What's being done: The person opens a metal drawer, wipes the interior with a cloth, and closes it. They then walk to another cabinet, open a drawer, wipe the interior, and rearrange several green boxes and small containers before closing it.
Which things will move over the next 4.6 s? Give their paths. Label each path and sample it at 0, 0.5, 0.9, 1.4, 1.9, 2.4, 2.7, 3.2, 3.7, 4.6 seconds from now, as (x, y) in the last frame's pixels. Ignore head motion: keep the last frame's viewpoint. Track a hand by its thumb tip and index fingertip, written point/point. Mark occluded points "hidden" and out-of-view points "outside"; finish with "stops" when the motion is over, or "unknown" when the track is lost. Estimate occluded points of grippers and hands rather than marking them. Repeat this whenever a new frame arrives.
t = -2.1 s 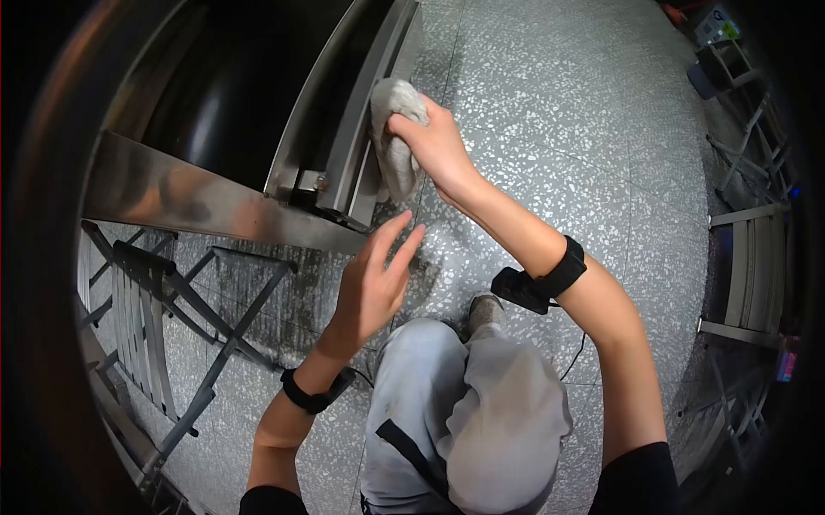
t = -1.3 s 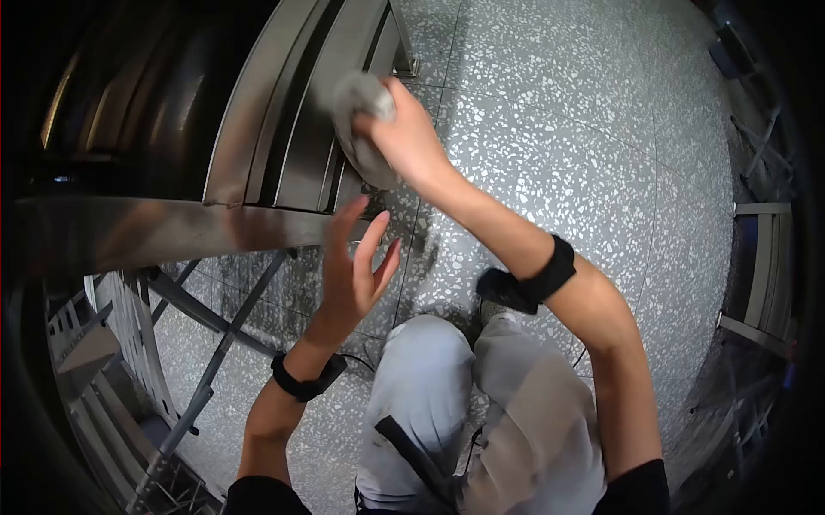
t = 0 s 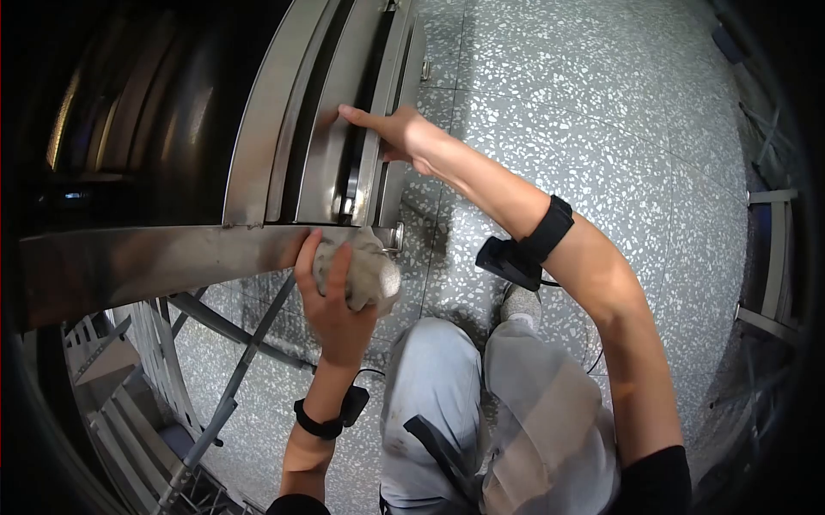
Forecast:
off-white cleaning cloth: (362, 270) (389, 293) (394, 234) (388, 238) (393, 239) (397, 236) (405, 235) (410, 234) (505, 89) (521, 125)
empty two-compartment steel drawer: (383, 109) (379, 105) (387, 78) (449, 110) (505, 125) (528, 136) (534, 150) (545, 155) (540, 144) (539, 148)
left hand: (365, 278)/(349, 248) (380, 310)/(375, 263) (369, 236)/(375, 185) (364, 233)/(368, 185) (371, 241)/(379, 186) (368, 240)/(378, 186) (375, 242)/(383, 187) (387, 229)/(380, 182) (483, 71)/outside (523, 194)/(518, 146)
right hand: (340, 110)/(368, 140) (335, 122)/(377, 143) (335, 122)/(381, 147) (494, 132)/(506, 153) (608, 159)/(614, 179) (655, 175)/(655, 193) (661, 181)/(660, 198) (665, 183)/(665, 202) (665, 181)/(666, 179) (665, 183)/(666, 179)

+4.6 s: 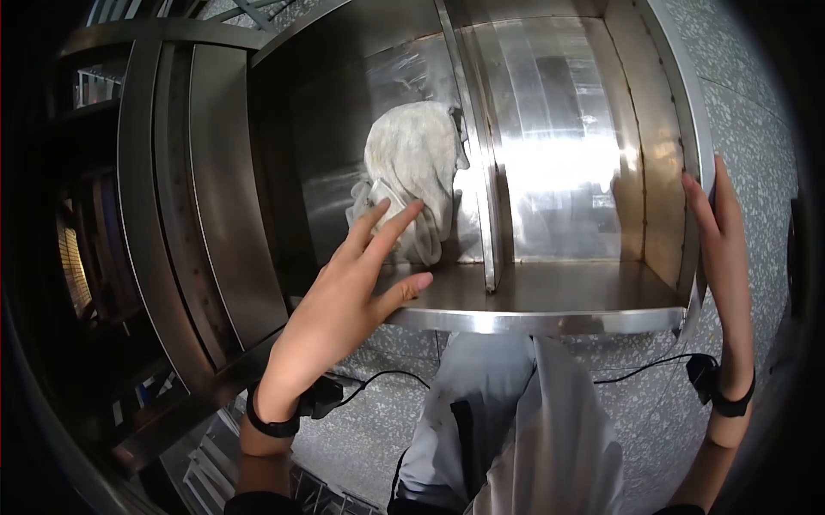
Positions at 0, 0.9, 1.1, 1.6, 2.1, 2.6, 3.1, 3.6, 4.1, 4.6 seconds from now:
off-white cleaning cloth: (410, 174) (407, 109) (417, 164) (428, 126) (431, 187) (429, 258) (572, 61) (591, 95) (610, 204) (609, 122)
empty two-compartment steel drawer: (477, 165) (480, 151) (482, 150) (480, 149) (478, 152) (478, 147) (496, 170) (509, 154) (493, 132) (493, 128)
left hand: (426, 283)/(414, 207) (424, 93)/(424, 41) (437, 155)/(461, 102) (424, 104)/(433, 53) (439, 192)/(460, 143) (429, 270)/(474, 248) (584, 57)/(638, 20) (569, 136)/(608, 98) (562, 197)/(616, 199) (611, 147)/(630, 121)
right hand: (688, 175)/(691, 158) (690, 175)/(690, 163) (689, 175)/(689, 163) (690, 177)/(690, 167) (688, 177)/(684, 158) (689, 176)/(691, 163) (688, 178)/(695, 165) (686, 179)/(696, 164) (700, 170)/(698, 175) (722, 167)/(700, 185)

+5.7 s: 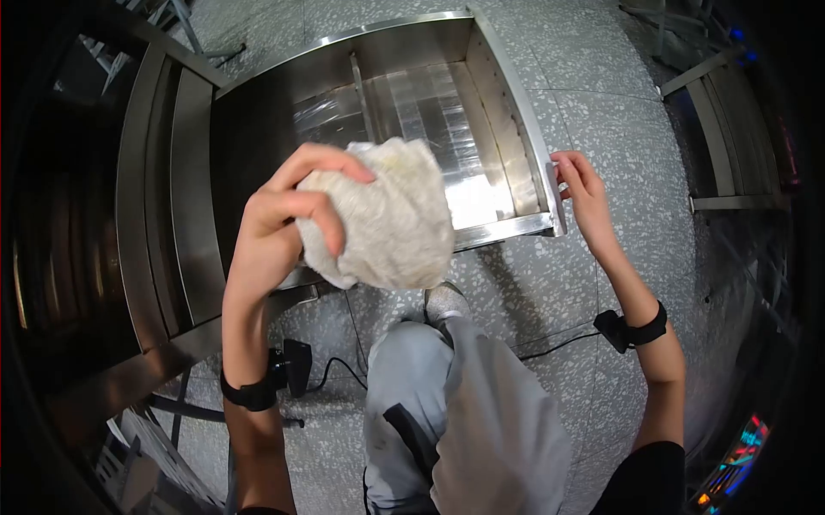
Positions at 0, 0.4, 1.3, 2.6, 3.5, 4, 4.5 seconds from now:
off-white cleaning cloth: (383, 215) (275, 242) (289, 358) (292, 346) (114, 221) hidden hidden
empty two-compartment steel drawer: (384, 131) (367, 163) (297, 178) (234, 194) (182, 149) (182, 149) hidden
left hand: (329, 239)/(330, 247) (227, 247)/(240, 236) (245, 356)/(247, 379) (248, 352)/(246, 376) (114, 323)/(104, 293) unknown
right hand: (562, 160)/(551, 161) (544, 156)/(538, 150) (454, 181)/(441, 167) (238, 205)/(242, 211) (673, 249)/(668, 249) unknown

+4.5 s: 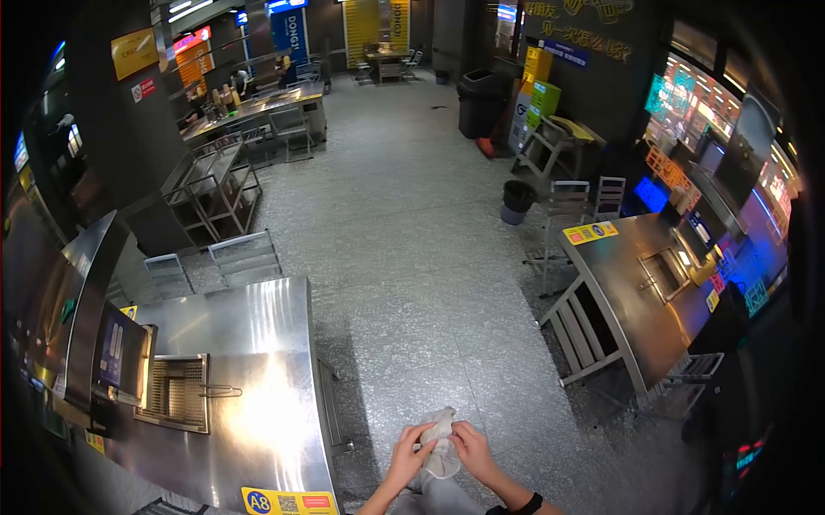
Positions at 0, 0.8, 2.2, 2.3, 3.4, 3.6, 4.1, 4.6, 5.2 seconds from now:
off-white cleaning cloth: (440, 442) (560, 290) (489, 120) (481, 111) (444, 82) (436, 70) (420, 65) (414, 63) (403, 56)
left hand: (436, 443)/(433, 425) (547, 197)/(551, 189) (457, 29)/(463, 25) (452, 28)/(458, 23) (411, 26)/(412, 25) (411, 29)/(412, 29) (393, 42)/(394, 43) (388, 44)/(389, 45) (377, 47)/(378, 48)
right hand: (449, 439)/(451, 428) (562, 287)/(566, 279) (491, 118)/(494, 117) (484, 109)/(486, 109) (446, 80)/(448, 80) (438, 69)/(439, 69) (422, 63)/(423, 64) (415, 61)/(417, 62) (404, 55)/(405, 55)

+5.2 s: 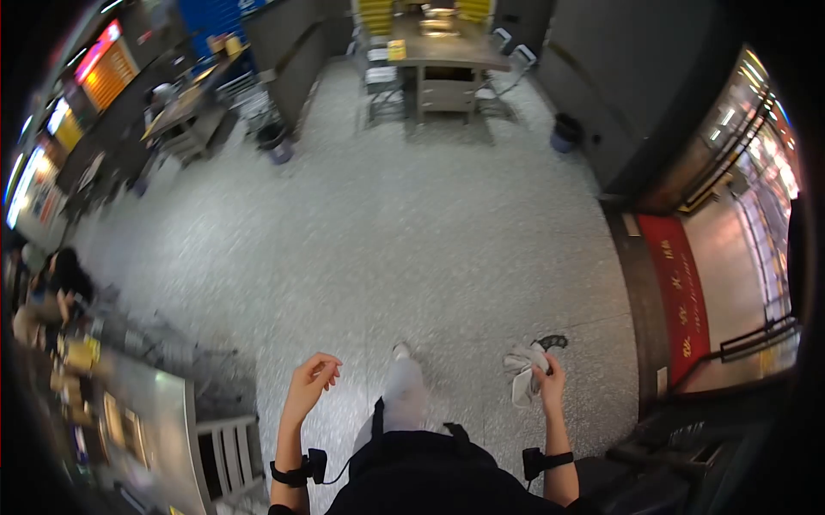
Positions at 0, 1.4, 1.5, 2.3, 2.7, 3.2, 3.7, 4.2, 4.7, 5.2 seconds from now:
off-white cleaning cloth: (525, 370) (464, 82) (467, 76) (465, 95) (452, 103) (443, 77) stops
left hand: (334, 366)/(340, 366) (404, 107)/(403, 111) (407, 94)/(407, 98) (416, 94)/(417, 94) (448, 103)/(452, 94) (441, 79)/(441, 72) (439, 73)/(439, 71) (439, 72)/(439, 71) (438, 73)/(439, 70) (438, 81)/(441, 76)
right hand: (533, 369)/(541, 356) (465, 82)/(470, 79) (469, 75)/(473, 73) (467, 95)/(468, 93) (450, 101)/(451, 98) (455, 101)/(459, 103) (452, 114)/(455, 116) (447, 111)/(449, 114) (433, 115)/(435, 117) (464, 106)/(463, 108)

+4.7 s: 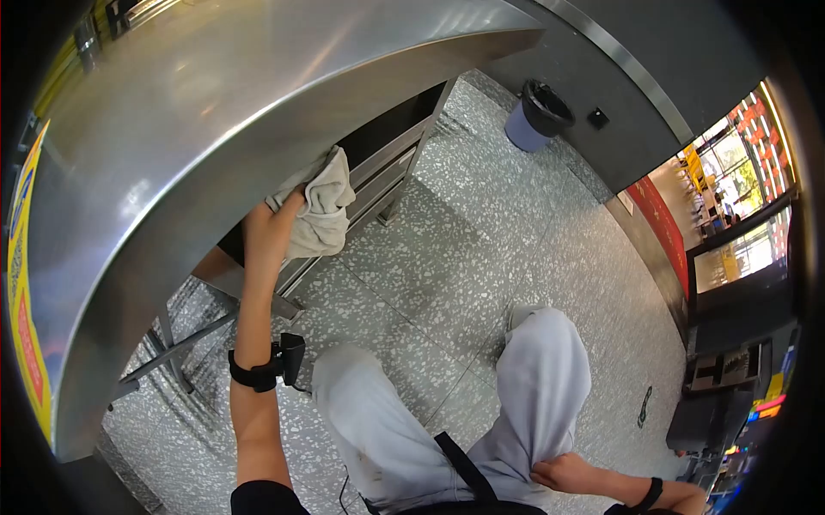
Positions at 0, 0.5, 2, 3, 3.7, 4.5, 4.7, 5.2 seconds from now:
off-white cleaning cloth: (318, 209) (357, 245) (408, 380) hidden hidden (293, 407) (377, 368) (423, 306)
steel drawer with green boxes and small containers: (374, 191) (374, 191) (372, 245) (399, 279) (411, 287) (420, 288) stops
left hand: (299, 191)/(279, 163) (342, 255)/(340, 210) (408, 383)/(417, 362) (403, 386)/(408, 361) (393, 384)/(398, 359) (297, 440)/(242, 435) (387, 394)/(317, 383) (430, 316)/(400, 273)
right hand: (532, 480)/(540, 475) (519, 300)/(517, 309) (451, 241)/(443, 245) (520, 274)/(499, 288) (543, 300)/(523, 300) (550, 288)/(532, 300) (551, 291)/(530, 299) (552, 294)/(526, 285)

